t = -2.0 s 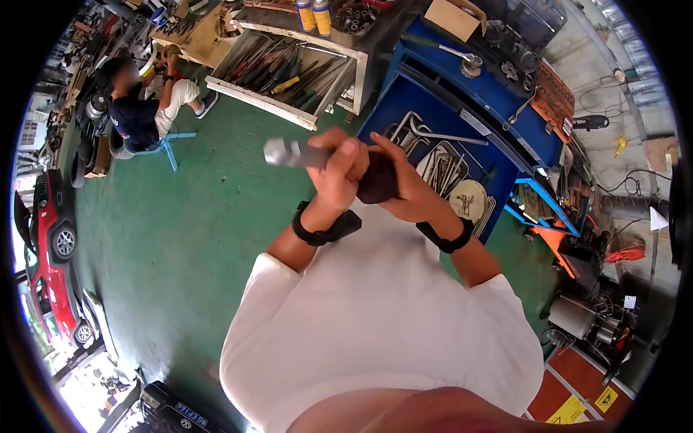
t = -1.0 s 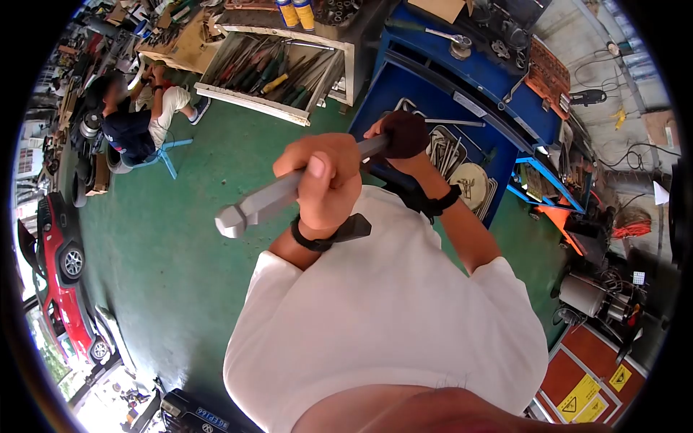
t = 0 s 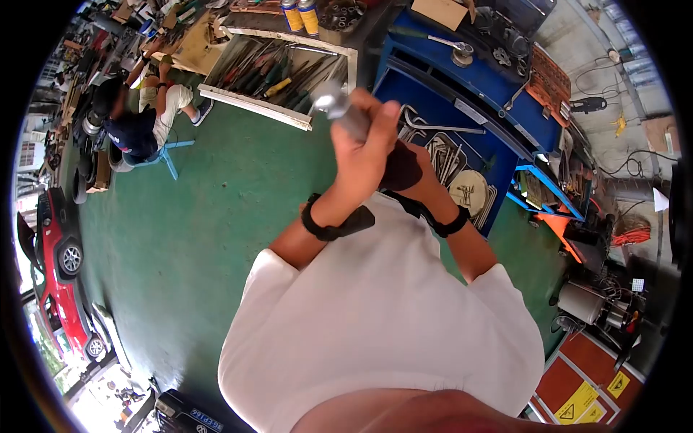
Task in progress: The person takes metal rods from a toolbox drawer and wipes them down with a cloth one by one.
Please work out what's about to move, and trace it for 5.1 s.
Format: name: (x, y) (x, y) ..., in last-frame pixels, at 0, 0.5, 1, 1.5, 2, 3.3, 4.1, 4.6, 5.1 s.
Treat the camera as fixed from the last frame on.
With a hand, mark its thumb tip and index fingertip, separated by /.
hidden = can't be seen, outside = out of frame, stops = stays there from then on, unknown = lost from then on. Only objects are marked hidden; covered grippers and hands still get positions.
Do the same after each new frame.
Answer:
large silver hex key: (363, 130) (459, 134) (443, 110) (408, 131) (388, 136) (381, 184) (381, 143) (397, 131) (382, 140)
maroon cloth: (400, 167) (448, 145) (442, 117) (475, 124) (489, 131) (447, 177) (412, 174) (428, 171) (400, 165)
left hand: (385, 108)/(372, 125) (372, 132)/(341, 99) (292, 174)/(309, 128) (213, 180)/(281, 182) (260, 202)/(285, 207) (326, 144)/(312, 166) (410, 43)/(410, 85) (367, 140)/(364, 152) (397, 151)/(398, 153)
right hand: (374, 179)/(381, 155) (422, 132)/(428, 126) (463, 90)/(462, 80) (515, 111)/(497, 89) (526, 116)/(506, 96) (437, 164)/(442, 157) (391, 187)/(398, 175) (408, 187)/(414, 171) (387, 172)/(387, 166)

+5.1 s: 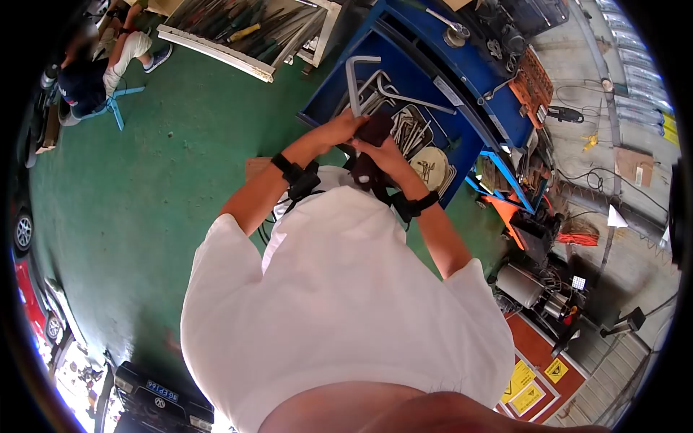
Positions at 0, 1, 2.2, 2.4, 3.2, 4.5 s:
large silver hex key: (355, 106) (353, 77) (353, 68) (354, 64) (348, 72) (348, 72)
maroon cloth: (372, 136) (426, 170) (413, 127) (415, 126) (409, 123) (423, 125)
left hand: (370, 120)/(369, 122) (363, 79)/(352, 86) (350, 83)/(347, 71) (347, 79)/(348, 71) (348, 84)/(352, 72) (368, 79)/(369, 70)
right hand: (357, 143)/(357, 135) (435, 153)/(419, 143) (411, 104)/(412, 98) (411, 102)/(410, 94) (400, 103)/(404, 98) (417, 110)/(418, 105)

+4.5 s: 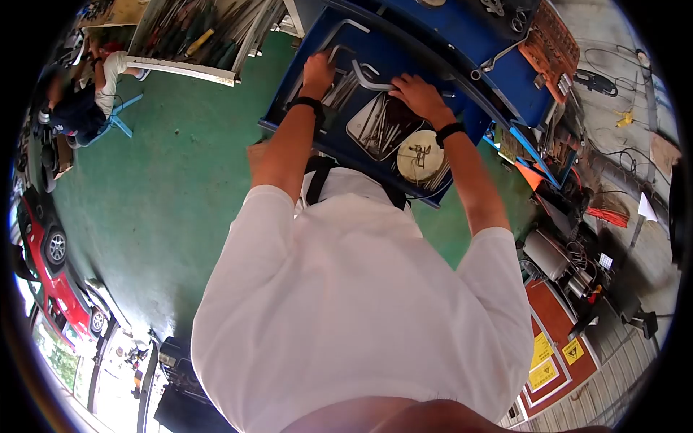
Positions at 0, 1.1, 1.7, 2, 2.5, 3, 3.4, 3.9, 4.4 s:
large silver hex key: (403, 89) (345, 208) (278, 290) (323, 287) (408, 284) (450, 313) (404, 283) (414, 253) (420, 231)
maroon cloth: (403, 110) (358, 155) (280, 218) (307, 225) (341, 250) (362, 191) (334, 241) (414, 250) (330, 299)
left hand: (334, 62)/(334, 51) (346, 172)/(350, 126) (275, 223)/(264, 216) (303, 230)/(289, 224) (333, 261)/(329, 240) (370, 212)/(368, 199) (299, 233)/(343, 228) (410, 264)/(418, 234) (309, 321)/(324, 267)
right hand: (392, 93)/(396, 86) (376, 155)/(373, 144) (261, 278)/(259, 269) (321, 279)/(307, 265) (415, 251)/(422, 253) (407, 268)/(416, 263) (378, 238)/(390, 231) (393, 229)/(397, 224) (405, 211)/(414, 206)

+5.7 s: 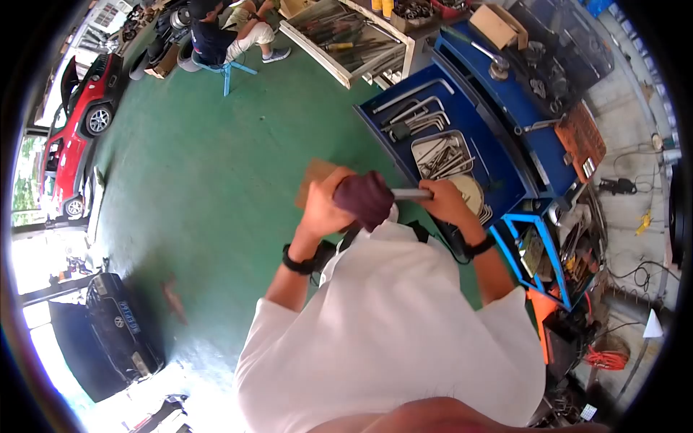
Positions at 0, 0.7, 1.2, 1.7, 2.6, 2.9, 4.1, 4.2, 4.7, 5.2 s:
large silver hex key: (396, 194) (356, 178) (352, 198) (391, 210) (430, 169) (453, 151) (413, 102) (402, 93) (347, 72) (323, 53)
maroon cloth: (364, 198) (312, 141) (290, 195) (327, 208) (392, 160) (421, 131) (311, 72) (309, 72) (275, 96) (345, 109)
left hand: (365, 203)/(357, 181) (319, 153)/(304, 117) (292, 195)/(277, 177) (343, 214)/(325, 181) (399, 170)/(407, 130) (419, 149)/(428, 113) (313, 85)/(313, 66) (316, 93)/(320, 74) (288, 105)/(273, 68) (338, 94)/(325, 75)
right hand: (415, 202)/(424, 195) (378, 197)/(396, 201) (386, 206)/(401, 208) (451, 206)/(464, 224) (463, 168)/(473, 178) (478, 152)/(488, 164) (467, 94)/(482, 113) (459, 80)/(473, 98) (426, 61)/(421, 54) outside

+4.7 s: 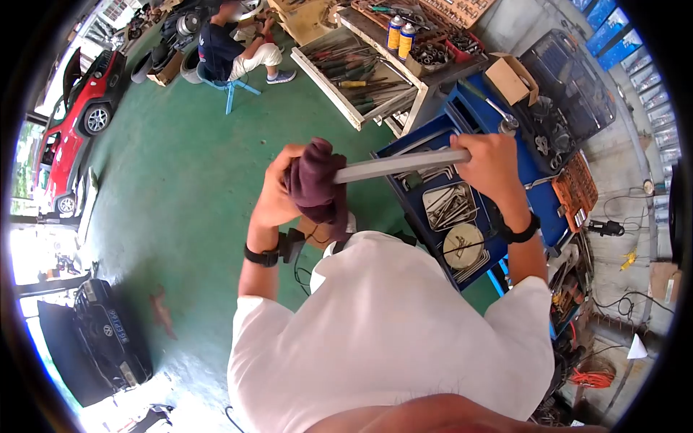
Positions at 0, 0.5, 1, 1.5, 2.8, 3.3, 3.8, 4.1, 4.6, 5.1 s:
large silver hex key: (390, 166) (379, 159) (305, 135) (318, 124) (274, 167) (293, 154) (298, 150) (307, 138) (311, 130) (313, 179)
maroon cloth: (318, 184) (384, 202) (345, 178) (352, 162) (350, 179) (351, 182) (330, 170) (341, 157) (337, 146) (229, 143)
left hand: (331, 195)/(316, 151) (379, 187)/(366, 161) (312, 176)/(340, 166) (331, 157)/(346, 152) (346, 200)/(330, 173) (346, 191)/(337, 168) (312, 154)/(310, 147) (326, 146)/(330, 128) (354, 148)/(359, 143) (221, 117)/(222, 130)
right hand: (461, 156)/(457, 149) (422, 110)/(443, 124) (385, 219)/(388, 182) (388, 175)/(392, 166) (366, 140)/(364, 141) (385, 162)/(386, 164) (424, 133)/(402, 132) (404, 112)/(410, 137) (336, 154)/(355, 170) (353, 232)/(387, 246)

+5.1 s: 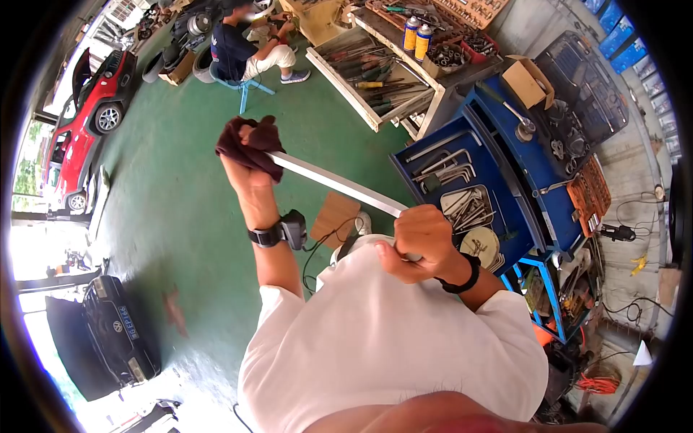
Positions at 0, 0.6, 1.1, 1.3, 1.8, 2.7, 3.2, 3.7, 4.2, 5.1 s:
large silver hex key: (341, 185) (366, 186) (350, 142) (339, 142) (361, 139) (451, 149) (452, 162) (433, 167) (448, 171) (433, 154)
maroon cloth: (251, 145) (278, 144) (367, 152) (352, 152) (305, 120) (429, 149) (438, 166) (447, 151) (440, 158) (415, 165)
left hand: (242, 119)/(243, 132) (233, 140)/(239, 133) (358, 134)/(359, 146) (347, 133)/(347, 140) (302, 105)/(309, 105) (428, 157)/(439, 132) (436, 172)/(451, 157) (442, 161)/(452, 154) (435, 174)/(452, 158) (414, 146)/(420, 146)
right hand: (383, 240)/(416, 254) (428, 216)/(451, 236) (347, 194)/(365, 198) (348, 188)/(362, 191) (411, 152)/(417, 169) (465, 133)/(470, 147) (464, 127)/(466, 125) (458, 147)/(465, 145) (459, 158)/(449, 162) (454, 141)/(453, 147)

